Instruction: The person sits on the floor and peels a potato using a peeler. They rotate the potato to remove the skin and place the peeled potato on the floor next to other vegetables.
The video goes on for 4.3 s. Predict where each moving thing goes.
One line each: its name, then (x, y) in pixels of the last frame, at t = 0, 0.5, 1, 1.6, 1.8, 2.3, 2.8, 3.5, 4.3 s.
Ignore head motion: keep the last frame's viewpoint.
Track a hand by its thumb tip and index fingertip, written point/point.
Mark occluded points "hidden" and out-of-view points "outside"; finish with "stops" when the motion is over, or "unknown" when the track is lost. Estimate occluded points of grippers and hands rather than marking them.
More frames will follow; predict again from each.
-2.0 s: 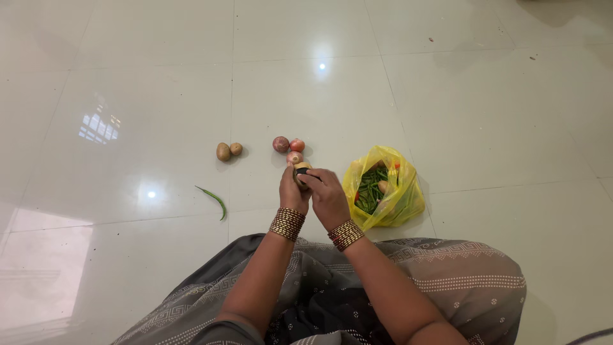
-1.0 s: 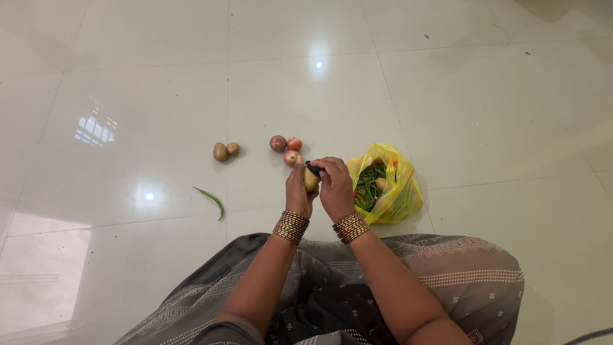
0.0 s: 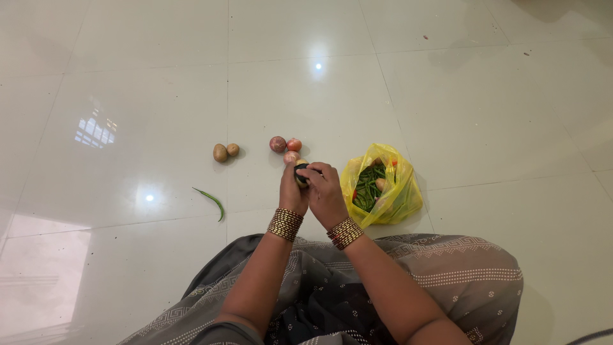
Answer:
right hand: (309, 181)/(300, 171) (309, 179)/(300, 168) (317, 172)/(311, 159) (314, 175)/(309, 160) (310, 177)/(305, 164) (315, 174)/(310, 161) (311, 178)/(304, 166) (310, 177)/(305, 166) (314, 174)/(309, 162)

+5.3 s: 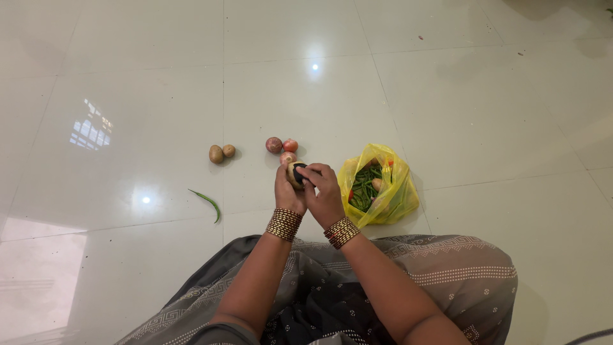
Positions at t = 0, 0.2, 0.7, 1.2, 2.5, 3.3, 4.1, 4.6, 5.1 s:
left hand: (283, 161)/(295, 159) (287, 161)/(299, 159) (283, 161)/(296, 159) (281, 161)/(298, 161) (275, 157)/(290, 157) (286, 164)/(296, 165) (291, 161)/(299, 164) (289, 162)/(299, 164) (296, 164)/(304, 163)

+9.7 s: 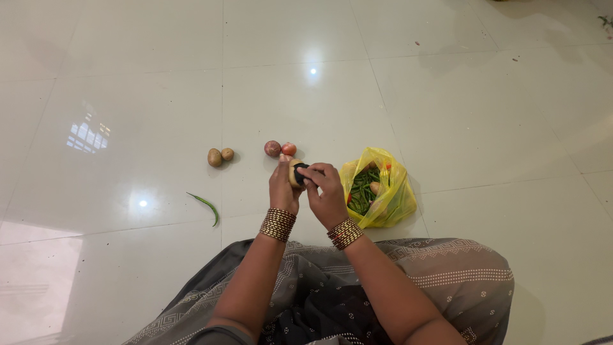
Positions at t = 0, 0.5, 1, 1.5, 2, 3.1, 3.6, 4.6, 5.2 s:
large brown potato: (295, 173) (294, 175) (301, 179) (302, 179) (297, 177) (296, 176) (299, 175) (303, 179) (313, 180)
black peeler: (302, 172) (300, 173) (307, 170) (306, 170) (297, 174) (299, 174) (304, 172) (304, 170) (316, 168)
left hand: (280, 156)/(297, 158) (279, 161)/(296, 162) (290, 163)/(304, 167) (290, 160)/(304, 170) (283, 165)/(300, 165) (284, 163)/(302, 167) (288, 161)/(307, 161) (290, 163)/(303, 162) (304, 168)/(311, 166)
right hand: (306, 180)/(300, 169) (305, 180)/(300, 168) (313, 175)/(307, 164) (313, 175)/(307, 163) (304, 183)/(297, 170) (307, 181)/(300, 171) (312, 177)/(306, 168) (308, 178)/(303, 167) (321, 170)/(318, 160)

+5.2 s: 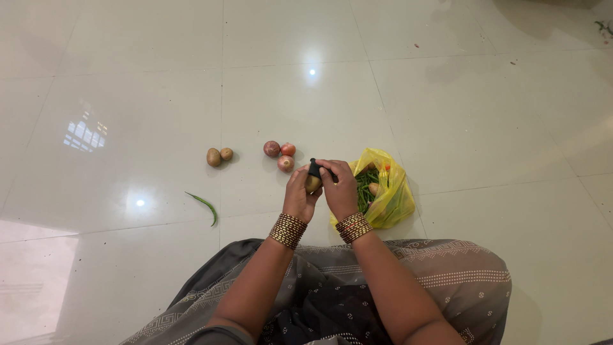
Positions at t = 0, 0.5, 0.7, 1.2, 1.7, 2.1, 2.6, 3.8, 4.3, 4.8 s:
large brown potato: (313, 180) (309, 181) (308, 180) (309, 180) (299, 176) (305, 178) (304, 177) (295, 172) (309, 177) (309, 179)
black peeler: (316, 169) (311, 168) (311, 168) (312, 169) (304, 173) (313, 170) (309, 171) (303, 172) (316, 169) (314, 168)
left hand: (304, 169)/(311, 167) (299, 169)/(305, 166) (299, 166)/(310, 166) (298, 167)/(312, 172) (288, 167)/(305, 167) (292, 169)/(312, 167) (288, 162)/(309, 164) (269, 162)/(295, 156) (295, 157)/(313, 170) (297, 157)/(312, 169)
right hand: (321, 170)/(318, 161) (318, 173)/(313, 162) (318, 172)/(314, 160) (319, 173)/(314, 161) (316, 182)/(306, 174) (315, 179)/(316, 173) (314, 177)/(312, 170) (311, 179)/(306, 173) (321, 172)/(319, 164) (320, 173)/(319, 164)

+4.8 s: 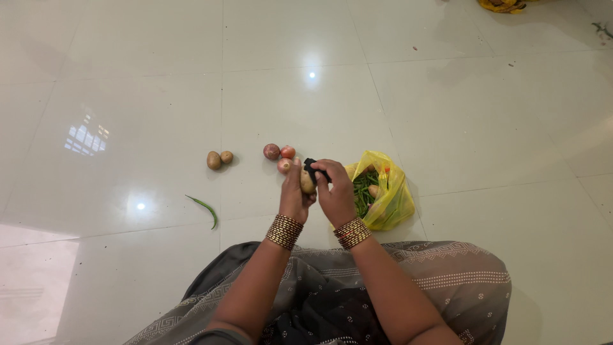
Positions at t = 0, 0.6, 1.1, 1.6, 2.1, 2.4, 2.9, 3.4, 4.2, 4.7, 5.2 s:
large brown potato: (307, 180) (301, 178) (303, 182) (302, 178) (299, 189) (299, 200) (303, 202) (295, 200) (297, 192) (294, 196) (303, 194)
black peeler: (311, 169) (305, 172) (307, 173) (307, 168) (302, 181) (302, 194) (302, 191) (292, 196) (296, 184) (290, 191) (303, 183)
left hand: (294, 158)/(310, 170) (290, 161)/(305, 168) (292, 168)/(308, 171) (292, 160)/(299, 152) (286, 175)/(303, 173) (286, 189)/(297, 185) (292, 192)/(298, 190) (280, 190)/(285, 186) (282, 179)/(291, 174) (276, 181)/(289, 177) (291, 179)/(304, 175)
right hand: (318, 173)/(316, 165) (311, 177)/(307, 169) (312, 178)/(308, 169) (314, 174)/(309, 164) (309, 183)/(303, 175) (307, 195)/(302, 189) (308, 189)/(306, 180) (299, 198)/(295, 188) (306, 190)/(302, 181) (301, 195)/(295, 187) (312, 184)/(309, 176)

